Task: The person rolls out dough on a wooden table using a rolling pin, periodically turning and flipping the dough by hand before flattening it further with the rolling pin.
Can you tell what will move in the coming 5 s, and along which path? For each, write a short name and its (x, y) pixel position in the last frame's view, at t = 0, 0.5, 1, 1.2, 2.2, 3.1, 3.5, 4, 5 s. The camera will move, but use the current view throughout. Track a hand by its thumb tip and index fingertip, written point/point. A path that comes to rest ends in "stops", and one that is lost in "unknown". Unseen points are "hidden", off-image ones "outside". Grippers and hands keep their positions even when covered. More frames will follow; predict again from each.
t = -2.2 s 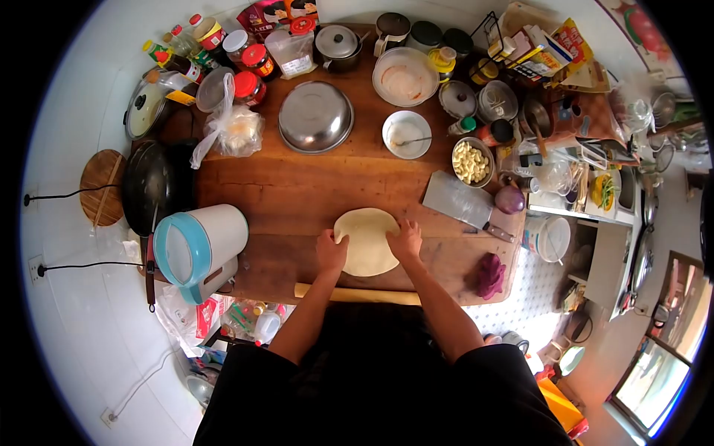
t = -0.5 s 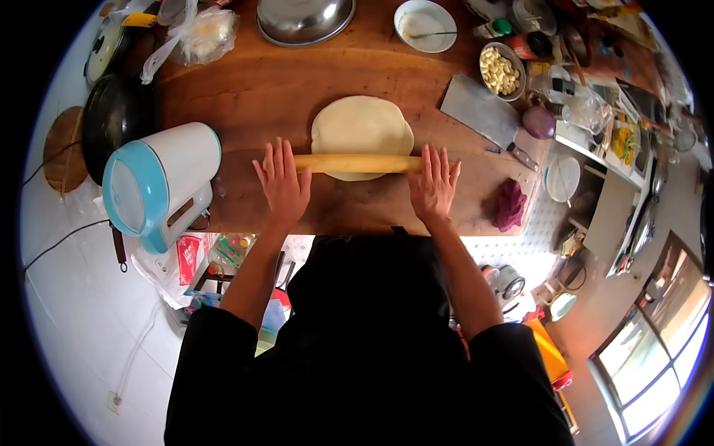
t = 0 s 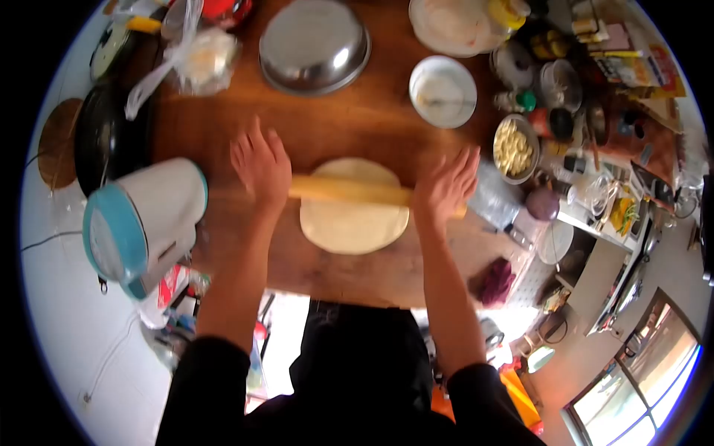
wooden rolling pin: (363, 192) (362, 202) (350, 212) (350, 182) (353, 184) (350, 179) (357, 198) (352, 196) (348, 221)
left hand: (279, 127)/(264, 107) (276, 155)/(270, 158) (271, 185)/(269, 186) (272, 131)/(266, 121) (271, 134)/(246, 116) (270, 129)/(250, 114) (281, 148)/(260, 127) (291, 149)/(268, 124) (279, 187)/(277, 177)
right hand: (441, 154)/(469, 144) (438, 173)/(450, 162) (430, 200)/(459, 184) (440, 151)/(471, 136) (437, 157)/(470, 148) (435, 145)/(469, 132) (427, 167)/(446, 151) (426, 166)/(454, 151) (408, 198)/(431, 177)

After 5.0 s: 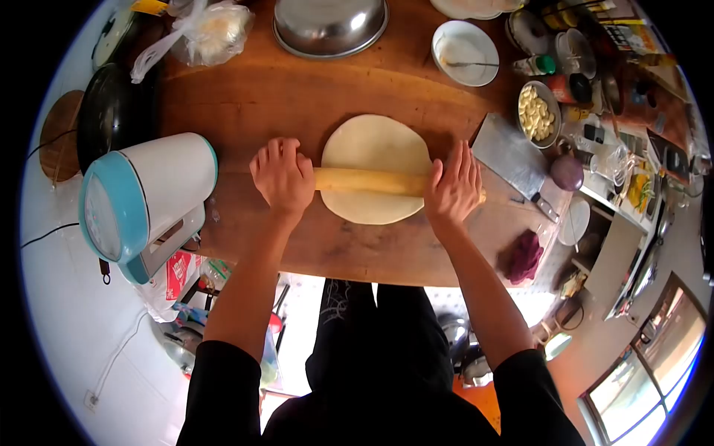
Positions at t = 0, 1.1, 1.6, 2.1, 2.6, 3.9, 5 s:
wooden rolling pin: (377, 182) (376, 230) (427, 190) (436, 176) (441, 163) (389, 169) (393, 156)
left hand: (299, 151)/(296, 143) (294, 224)/(298, 201) (400, 119)/(387, 103) (418, 116)/(402, 115) (420, 73)/(400, 93) (305, 145)/(302, 148) (313, 107)/(309, 114)
right hand: (438, 161)/(460, 138) (438, 241)/(443, 220) (457, 226)/(485, 211) (485, 190)/(490, 193) (502, 172)/(502, 183) (465, 126)/(469, 128) (468, 113)/(468, 119)

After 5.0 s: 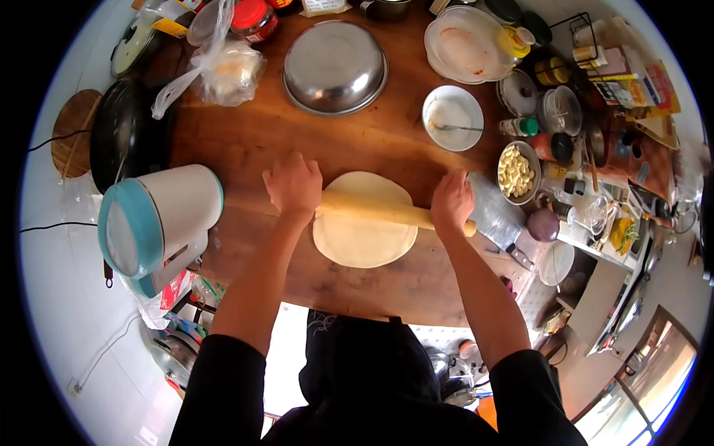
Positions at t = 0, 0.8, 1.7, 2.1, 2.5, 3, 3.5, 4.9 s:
wooden rolling pin: (378, 211) (371, 224) (376, 210) (375, 204) (376, 205) (377, 194) (380, 187) (369, 197)
left hand: (312, 161)/(308, 166) (299, 203)/(295, 201) (319, 189)/(315, 188) (321, 173)/(313, 179) (309, 161)/(307, 166) (320, 143)/(316, 151) (314, 143)/(313, 152) (318, 168)/(311, 167)
right hand: (450, 173)/(450, 179) (434, 203)/(439, 207) (438, 196)/(441, 204) (438, 185)/(440, 196) (432, 194)/(434, 204) (436, 174)/(439, 181) (447, 160)/(445, 175) (421, 175)/(425, 187)

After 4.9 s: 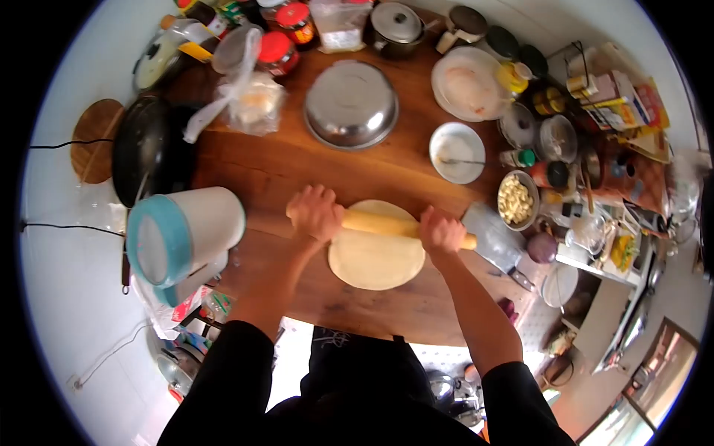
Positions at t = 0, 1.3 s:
wooden rolling pin: (382, 225) (374, 267)
left hand: (335, 198)/(329, 196) (328, 270)/(323, 256)
right hand: (428, 205)/(432, 216) (414, 270)/(418, 256)

